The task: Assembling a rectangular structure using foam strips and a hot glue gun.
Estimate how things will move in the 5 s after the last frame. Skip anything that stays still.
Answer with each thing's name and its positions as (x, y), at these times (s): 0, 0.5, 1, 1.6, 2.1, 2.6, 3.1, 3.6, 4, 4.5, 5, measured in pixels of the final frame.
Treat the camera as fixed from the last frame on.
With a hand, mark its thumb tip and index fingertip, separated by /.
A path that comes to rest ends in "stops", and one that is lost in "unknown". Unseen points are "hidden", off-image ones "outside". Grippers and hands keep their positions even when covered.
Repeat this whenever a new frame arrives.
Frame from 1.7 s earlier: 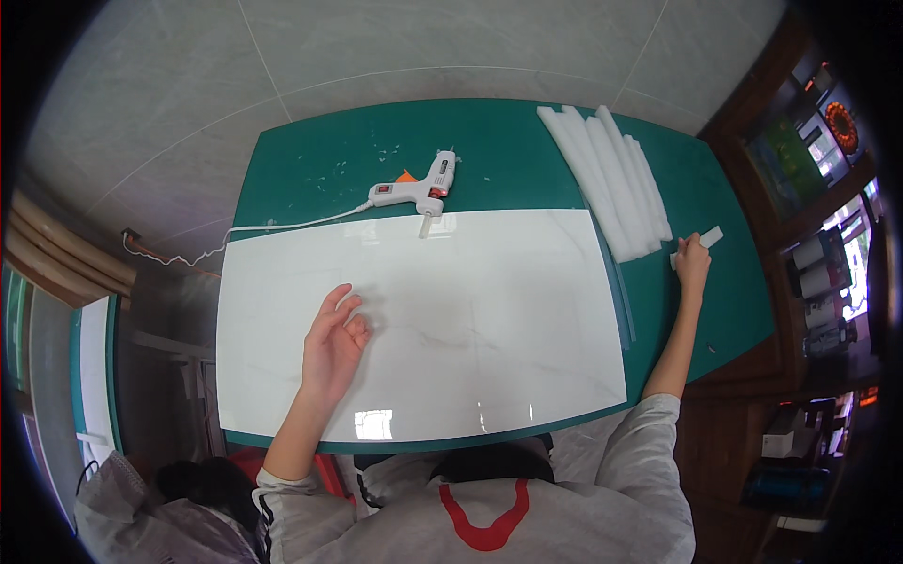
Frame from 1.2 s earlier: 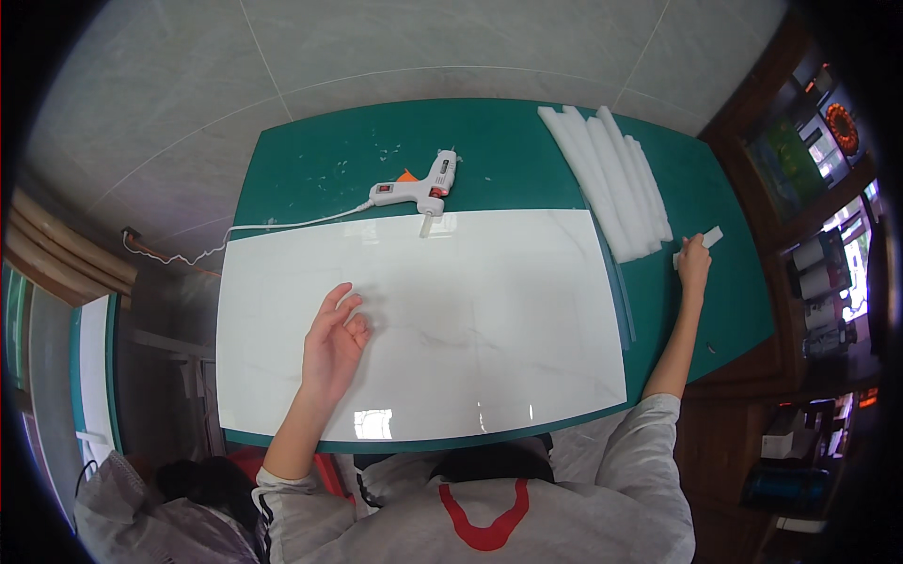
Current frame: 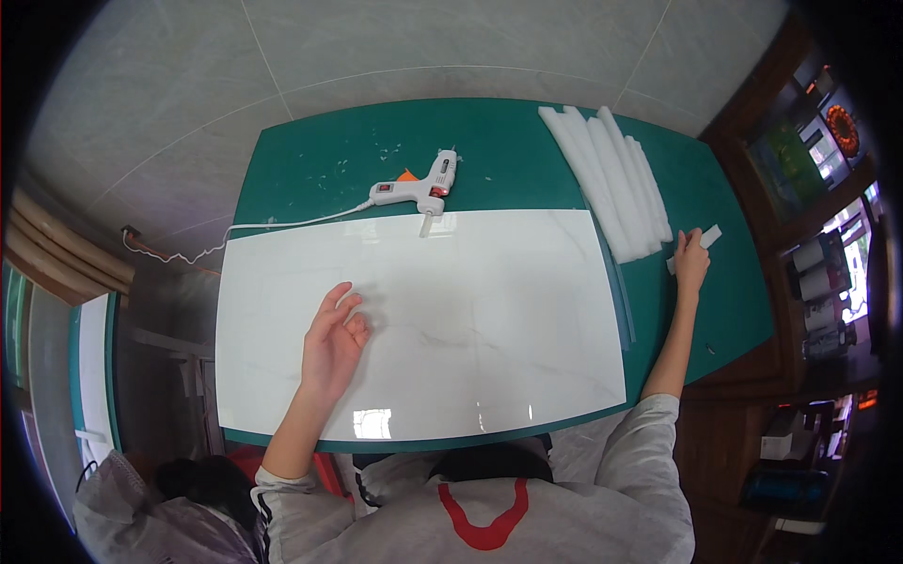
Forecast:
short white foam strip: (696, 247) (697, 248) (694, 245) (697, 244) (695, 242) (695, 241) (694, 241) (694, 242) (695, 240) (693, 227) (684, 207)
right hand: (682, 232)/(689, 237) (674, 245)/(681, 250) (675, 249)/(683, 250) (681, 250)/(690, 250) (687, 250)/(690, 239) (679, 254)/(686, 240) (681, 253)/(682, 243) (675, 253)/(678, 246) (676, 253)/(683, 242) (685, 248)/(697, 241) (691, 236)/(694, 225)

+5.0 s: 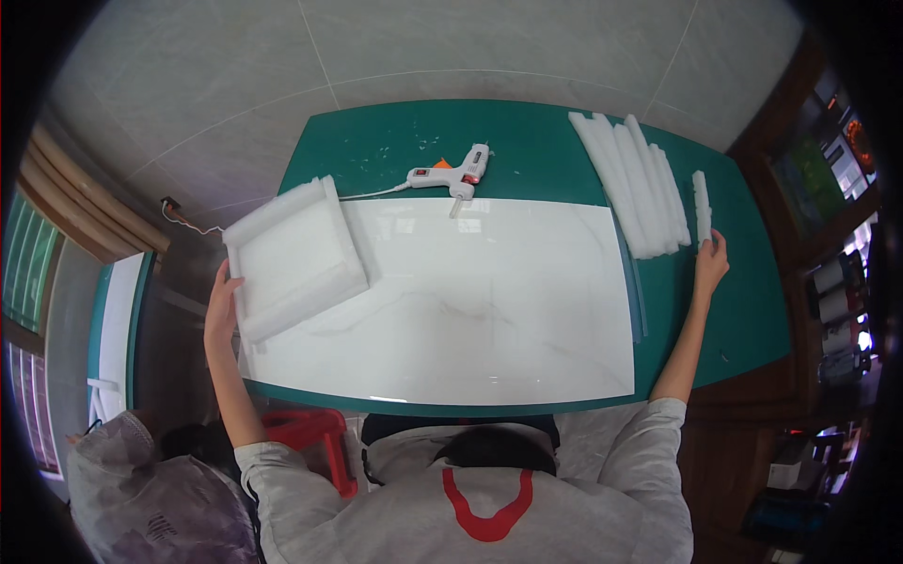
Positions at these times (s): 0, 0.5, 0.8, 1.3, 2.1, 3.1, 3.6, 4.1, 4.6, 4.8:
short white foam strip: (703, 213) (703, 204) (709, 199) (505, 238) (487, 281) (679, 182) (673, 190) stops
long white foam strip: (655, 178) (655, 178) (655, 178) (655, 178) (655, 178) (655, 178) (643, 181) (465, 225) (466, 279) (474, 272)
rectangular white foam frame: (295, 259) (331, 268) (406, 297) (458, 296) stops
white hot glue gun: (460, 173) (460, 173) (460, 173) (460, 173) (460, 173) (460, 173) (460, 177) (450, 171) (327, 118) (261, 121)
left hand: (238, 276)/(232, 258) (252, 274)/(245, 243) (311, 284)/(309, 254) (361, 259)/(375, 244) (379, 265)/(374, 232) (367, 232)/(368, 215) (427, 190)/(445, 159) (423, 183)/(441, 162) (325, 142)/(326, 122) (274, 142)/(280, 130)
right hand: (709, 242)/(712, 232) (710, 240)/(714, 229) (714, 234)/(719, 222) (582, 271)/(571, 243) (576, 285)/(567, 267) (692, 222)/(701, 217) (648, 239)/(664, 231) (582, 277)/(576, 250) (562, 296)/(545, 274) (573, 285)/(556, 263)

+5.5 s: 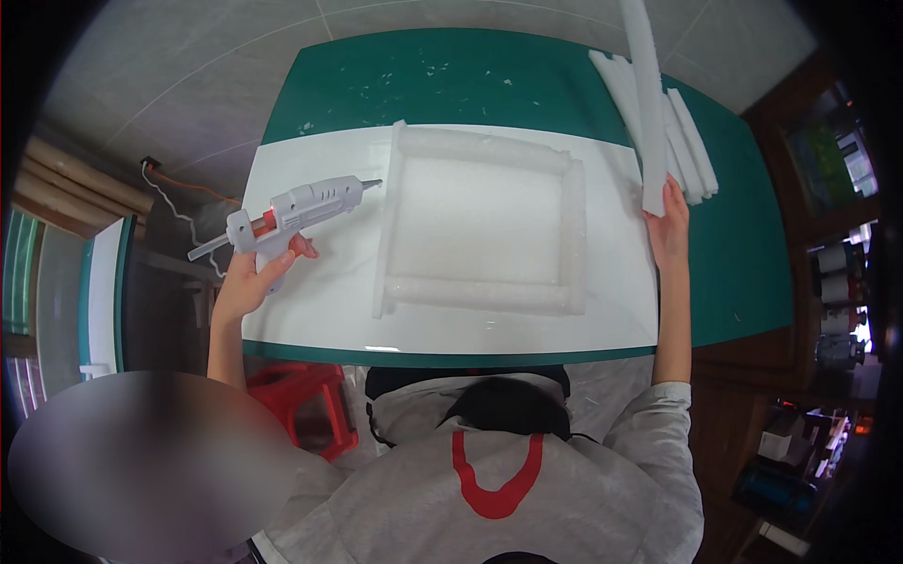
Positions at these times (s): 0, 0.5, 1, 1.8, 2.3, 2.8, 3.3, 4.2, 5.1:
long white foam strip: (649, 92) (653, 100) (651, 100) (603, 126) (686, 145) (695, 150) (492, 207) (484, 204) (482, 202)
white hot glue gun: (279, 221) (296, 231) (293, 241) (485, 171) (514, 164) (495, 154) (289, 58) (373, 98) (376, 103)
left hand: (292, 257)/(299, 230) (303, 266)/(306, 253) (299, 274)/(299, 254) (465, 210)/(465, 198) (499, 198)/(484, 207) (487, 195)/(475, 193) (292, 89)/(299, 79) (363, 112)/(362, 91) (366, 241)/(385, 201)
right hand: (668, 187)/(659, 170) (672, 186)/(661, 170) (671, 187)/(660, 170) (614, 202)/(608, 191) (676, 216)/(672, 204) (685, 221)/(685, 202) (614, 231)/(598, 206) (597, 230)/(576, 209) (602, 230)/(579, 209)

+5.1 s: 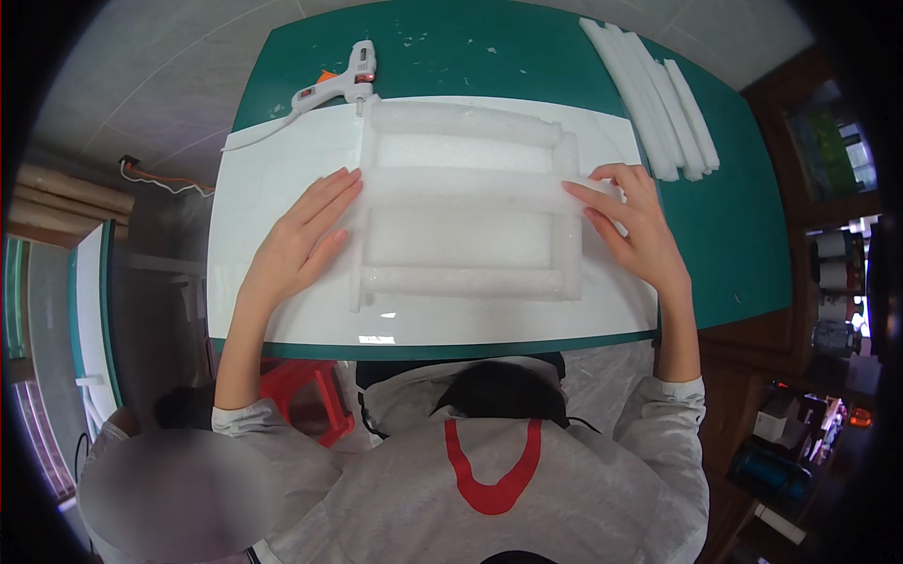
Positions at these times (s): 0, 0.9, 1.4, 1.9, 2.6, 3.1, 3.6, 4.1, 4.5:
long white foam strip: (466, 188) (477, 187) (471, 188) (470, 188) (469, 190) (469, 191) (471, 187) (469, 188) (490, 191)
rectangular white foam frame: (468, 202) (468, 202) (468, 202) (468, 202) (468, 202) (468, 202) (468, 202) (468, 202) (485, 217)
left hand: (340, 233)/(360, 187) (342, 198)/(350, 187) (361, 183)/(327, 163) (361, 182)/(317, 156) (362, 181)/(322, 156) (362, 180)/(328, 156) (362, 180)/(328, 157) (280, 227)/(301, 210) (327, 249)/(356, 237)
right hand: (600, 213)/(575, 191) (593, 213)/(588, 196) (593, 196)/(613, 183) (593, 194)/(609, 191) (592, 194)/(608, 191) (592, 193)/(610, 192) (588, 191)/(602, 191) (606, 255)/(598, 240) (589, 276)/(569, 257)

